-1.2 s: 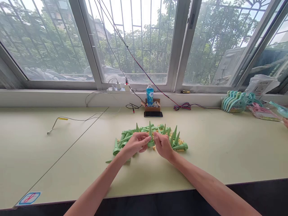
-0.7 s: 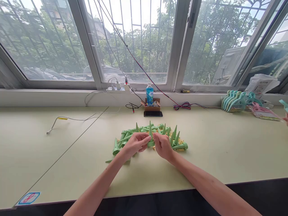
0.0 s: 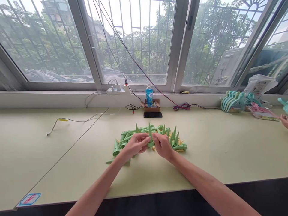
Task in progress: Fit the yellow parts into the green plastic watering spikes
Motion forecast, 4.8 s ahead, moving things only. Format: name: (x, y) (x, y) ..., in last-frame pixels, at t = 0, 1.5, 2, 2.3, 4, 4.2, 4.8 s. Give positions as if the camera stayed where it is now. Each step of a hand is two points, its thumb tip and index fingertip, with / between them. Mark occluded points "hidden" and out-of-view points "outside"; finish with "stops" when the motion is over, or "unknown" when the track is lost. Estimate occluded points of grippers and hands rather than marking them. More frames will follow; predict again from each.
green plastic watering spike: (150, 134) (149, 138) (145, 145) (145, 145) (150, 149) stops
left hand: (153, 139)/(151, 144) (149, 143)/(151, 131) (147, 148)/(148, 148) (147, 147)/(148, 146) (152, 148)/(155, 146) (152, 145)/(154, 144) (154, 144)/(154, 143)
right hand: (154, 135)/(158, 144) (154, 132)/(158, 140) (153, 143)/(155, 147) (155, 147)/(154, 149) unknown

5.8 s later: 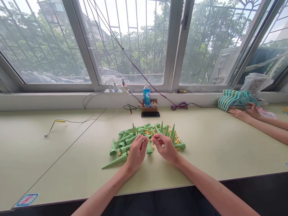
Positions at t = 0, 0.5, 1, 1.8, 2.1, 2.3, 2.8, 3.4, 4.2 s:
green plastic watering spike: (149, 148) (149, 148) (149, 146) (147, 137) (145, 137) stops
small yellow valve part: (152, 139) (155, 136) (156, 135) (157, 134) (157, 133) (157, 133) (156, 135) (155, 136) (153, 138)
left hand: (147, 140)/(149, 144) (148, 140)/(148, 143) (152, 147)/(150, 139) (152, 140)/(151, 140) (149, 137)/(144, 144) (148, 136)/(146, 141) (148, 136)/(146, 141) (148, 136)/(145, 142) (150, 138)/(149, 141)
right hand: (153, 139)/(152, 141) (156, 136)/(155, 139) (157, 135)/(156, 138) (158, 134)/(157, 137) (158, 134)/(157, 137) (158, 135)/(157, 137) (157, 136)/(156, 139) (156, 138)/(155, 140) (154, 139)/(153, 141)

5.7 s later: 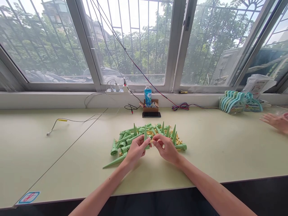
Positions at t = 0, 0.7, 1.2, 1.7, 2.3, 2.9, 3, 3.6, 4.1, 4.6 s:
right hand: (153, 142)/(153, 143) (154, 141)/(153, 143) (154, 140)/(155, 149) (153, 141)/(154, 148) (153, 142)/(153, 145) (152, 143)/(152, 145) (152, 143)/(152, 146) (152, 143)/(152, 145) (152, 142)/(152, 145) (152, 141)/(153, 148)

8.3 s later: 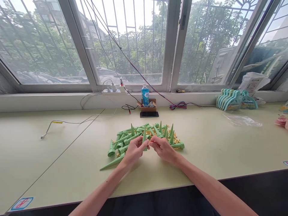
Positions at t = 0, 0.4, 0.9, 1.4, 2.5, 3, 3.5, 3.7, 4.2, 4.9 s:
green plastic watering spike: (144, 139) (144, 138) (144, 139) (144, 139) (146, 140) (149, 144) (149, 146) (149, 145) (151, 142) (151, 143)
left hand: (150, 140)/(148, 145) (150, 140)/(147, 146) (150, 140)/(149, 144) (150, 140)/(148, 146) (152, 142)/(149, 146) (153, 146)/(146, 151) (152, 147)/(150, 149) (152, 147)/(151, 147) (151, 147)/(149, 138) (151, 145)/(148, 145)
right hand: (150, 143)/(152, 149) (149, 144)/(150, 145) (150, 143)/(152, 147) (150, 143)/(152, 149) (153, 137)/(152, 141) (153, 137)/(152, 140) (152, 139)/(152, 142) (151, 141)/(152, 142) (156, 136)/(154, 135) (155, 138)/(154, 140)

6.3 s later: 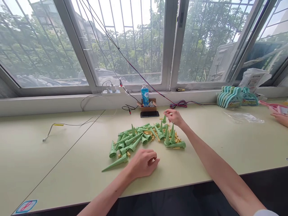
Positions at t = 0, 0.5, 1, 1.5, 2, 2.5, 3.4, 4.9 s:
right hand: (164, 113)/(164, 115) (164, 116)/(165, 119) (164, 116)/(165, 118) (154, 117)/(153, 120) (146, 130)/(145, 131) (149, 130)/(147, 131) (148, 131)/(148, 133) (152, 124)/(150, 127)

